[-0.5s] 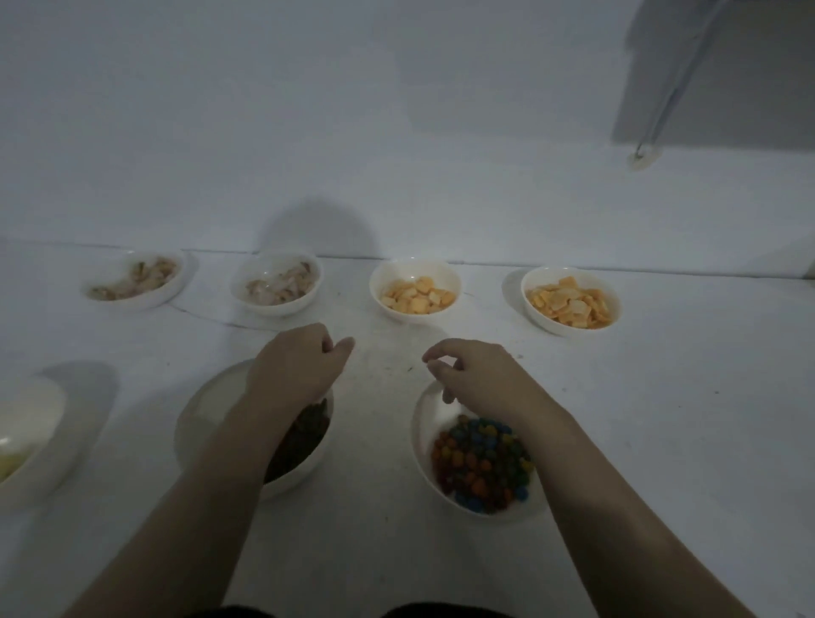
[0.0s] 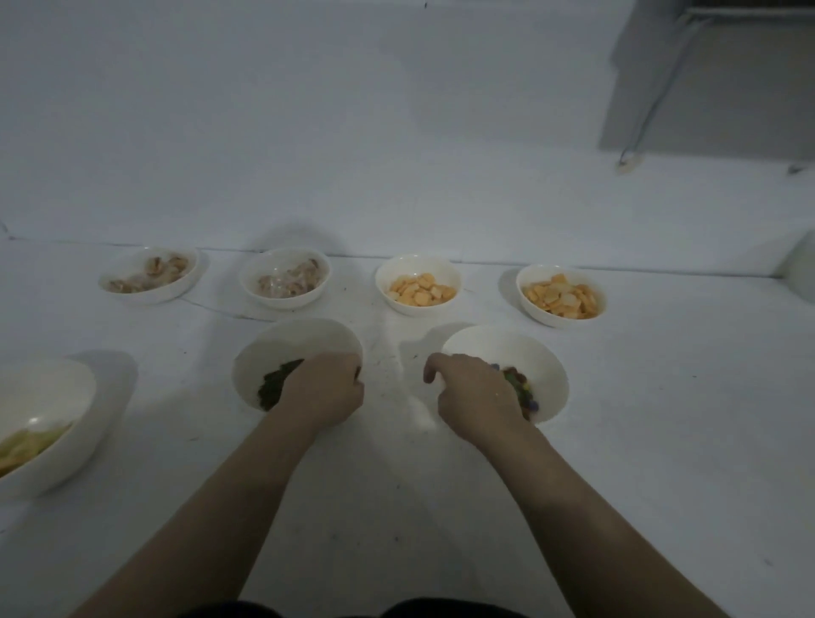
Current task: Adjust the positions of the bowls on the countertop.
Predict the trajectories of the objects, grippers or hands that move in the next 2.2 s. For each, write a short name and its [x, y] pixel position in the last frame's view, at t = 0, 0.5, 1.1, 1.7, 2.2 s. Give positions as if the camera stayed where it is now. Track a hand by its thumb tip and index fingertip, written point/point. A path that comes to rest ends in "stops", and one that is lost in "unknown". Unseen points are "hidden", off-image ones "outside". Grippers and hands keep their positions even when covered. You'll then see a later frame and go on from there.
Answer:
white bowl of dark brown pieces: [299, 367] [360, 343] [361, 344] [361, 344] [332, 336]
white bowl of colorful candies: [506, 375] [512, 355] stops
large white bowl of yellow strips: [38, 426] [38, 426] outside [100, 341] [132, 325]
left hand: [357, 375]/[347, 388] [376, 379]/[383, 368] [92, 417]/[83, 394] [158, 359]/[177, 354] [184, 345]/[202, 342]
right hand: [457, 391]/[428, 374] [489, 406]/[463, 398] [263, 385]/[240, 391] [284, 364]/[287, 333] [292, 367]/[290, 348]

